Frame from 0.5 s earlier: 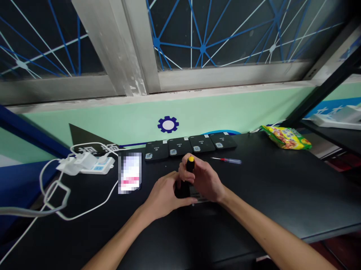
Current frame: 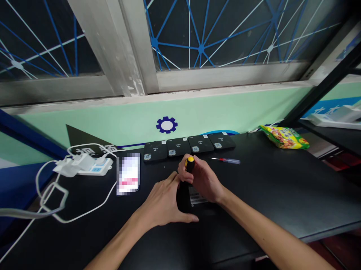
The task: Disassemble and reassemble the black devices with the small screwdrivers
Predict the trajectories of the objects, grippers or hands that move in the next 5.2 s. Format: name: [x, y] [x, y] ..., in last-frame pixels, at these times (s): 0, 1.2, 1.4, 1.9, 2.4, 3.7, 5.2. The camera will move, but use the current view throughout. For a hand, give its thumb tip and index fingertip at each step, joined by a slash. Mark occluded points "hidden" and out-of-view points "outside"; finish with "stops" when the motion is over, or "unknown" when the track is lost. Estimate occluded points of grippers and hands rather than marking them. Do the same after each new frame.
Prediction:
yellow and black screwdriver: [190, 165] [191, 165] [192, 165] [195, 163] [188, 167] [189, 168] [199, 161]
left hand: [196, 220]/[190, 179] [192, 193]/[186, 187] [192, 193]/[185, 187] [192, 194]/[184, 189] [191, 194]/[185, 188] [191, 192]/[184, 189] [192, 192]/[186, 185]
right hand: [193, 156]/[187, 172] [195, 153]/[187, 172] [196, 153]/[189, 171] [199, 150]/[192, 169] [191, 158]/[185, 175] [193, 155]/[183, 178] [206, 146]/[196, 169]

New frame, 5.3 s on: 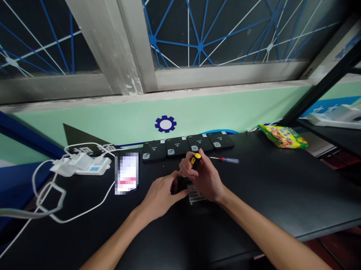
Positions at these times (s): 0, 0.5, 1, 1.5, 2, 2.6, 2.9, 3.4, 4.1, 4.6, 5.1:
yellow and black screwdriver: [195, 162] [189, 166] [194, 163] [203, 157] [203, 157] [200, 159] [200, 160] [201, 160] [206, 157] [207, 158] [202, 169]
black device body with green circuit board: [195, 202] [194, 202] [194, 203] [197, 201] [197, 201] [197, 201] [197, 201] [197, 201] [195, 199] [189, 199] [185, 190]
black device cover with label: [195, 194] [194, 196] [194, 195] [197, 193] [197, 193] [197, 193] [197, 193] [197, 193] [194, 193] [188, 193] [183, 184]
left hand: [190, 191]/[183, 187] [190, 190]/[184, 187] [190, 191]/[184, 185] [183, 181]/[184, 181] [163, 165]/[164, 160] [160, 167]/[161, 167] [158, 167]/[160, 163] [161, 167]/[160, 162] [194, 210]/[191, 171] [186, 215]/[197, 179] [190, 201]/[185, 169]
right hand: [200, 147]/[192, 170] [193, 154]/[183, 176] [200, 148]/[190, 172] [210, 141]/[204, 164] [205, 144]/[202, 165] [202, 146]/[200, 167] [202, 147]/[200, 167] [202, 147]/[200, 168] [211, 140]/[206, 162] [210, 144]/[207, 165] [203, 155]/[199, 180]

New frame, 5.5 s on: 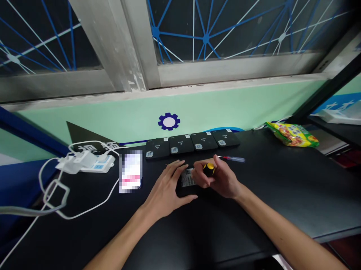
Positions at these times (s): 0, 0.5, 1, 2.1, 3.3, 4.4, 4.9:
yellow and black screwdriver: [208, 170] [204, 174] [206, 170] [208, 161] [212, 155] [211, 155] [214, 154]
black device body with green circuit board: [192, 185] [192, 189] [192, 188] [194, 198] [196, 191] stops
black device cover with label: [189, 179] [190, 183] [190, 183] [193, 193] [194, 186] stops
left hand: [195, 196]/[191, 168] [196, 197]/[198, 177] [195, 196]/[197, 172] [189, 211]/[201, 184] [199, 204]/[199, 177] stops
right hand: [209, 157]/[209, 184] [205, 167]/[204, 175] [206, 162]/[201, 174] [208, 156]/[207, 166] [215, 143]/[207, 161] [214, 147]/[208, 154] [221, 141]/[206, 158]

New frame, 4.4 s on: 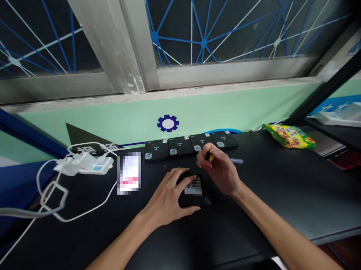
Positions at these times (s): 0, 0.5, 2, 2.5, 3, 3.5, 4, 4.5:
yellow and black screwdriver: [209, 156] [212, 155] [219, 155] [221, 153] [220, 153] [220, 153] [219, 155] [218, 156]
left hand: [197, 207]/[197, 179] [196, 206]/[198, 178] [190, 184]/[190, 185] [182, 176]/[184, 177] [179, 175]/[183, 173] [180, 176]/[183, 175] [184, 179]/[188, 180] [168, 168]/[172, 167]
right hand: [212, 148]/[206, 156] [219, 143]/[205, 159] [220, 145]/[222, 165] [223, 143]/[224, 161] [222, 144]/[223, 161] [220, 145]/[224, 162] [220, 145]/[222, 164] [218, 147]/[221, 165]

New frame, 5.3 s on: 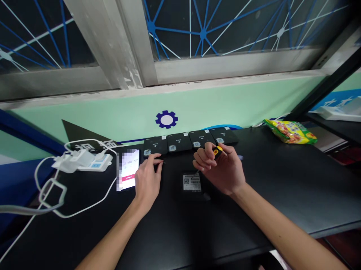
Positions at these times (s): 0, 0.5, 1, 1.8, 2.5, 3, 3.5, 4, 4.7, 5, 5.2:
yellow and black screwdriver: hidden hidden hidden [203, 154] [224, 162] [224, 163] [228, 167] stops
purple and red screwdriver: [240, 157] [240, 157] [240, 157] [240, 157] [240, 157] [240, 157] [227, 156] [232, 180] [234, 202] [232, 201] [228, 202]
left hand: [159, 164]/[161, 156] [160, 164]/[162, 156] [176, 169]/[179, 167] [196, 201]/[195, 171] [196, 203]/[194, 173] [196, 203]/[194, 173] [196, 203]/[194, 173] [194, 205]/[194, 172] [195, 205]/[204, 183] stops
right hand: [216, 143]/[219, 161] [216, 142]/[219, 161] [214, 145]/[211, 154] [208, 147]/[199, 145] [226, 163]/[222, 162] [225, 162]/[224, 159] [225, 155]/[224, 156] [231, 173]/[233, 180] [231, 196]/[228, 199] [234, 194]/[228, 197] [234, 195]/[227, 199]

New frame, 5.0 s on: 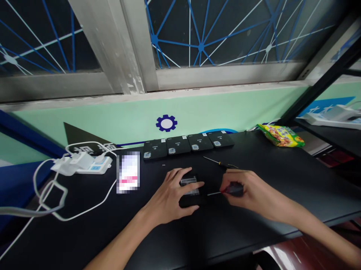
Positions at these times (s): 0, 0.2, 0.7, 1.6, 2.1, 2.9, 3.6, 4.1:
purple and red screwdriver: [230, 190] [228, 189] [221, 196] [217, 212] [214, 210] [237, 161] [232, 157] [236, 162]
black device body with green circuit board: [192, 194] [192, 194] [193, 196] [192, 198] [192, 199] [184, 195] stops
black device cover with label: [191, 187] [191, 186] [190, 189] [189, 191] [189, 191] [159, 172] [162, 173] [159, 171]
left hand: [195, 206]/[204, 184] [195, 207]/[204, 184] [199, 209]/[204, 182] [200, 204]/[201, 180] [202, 205]/[202, 179] [142, 161]/[164, 150] [146, 161]/[167, 152] [140, 160]/[162, 150]
right hand: [232, 193]/[226, 196] [232, 194]/[225, 197] [223, 199]/[219, 203] [213, 207]/[216, 216] [214, 208]/[217, 218] [239, 161]/[242, 169] [229, 157]/[229, 157] [230, 163]/[229, 160]

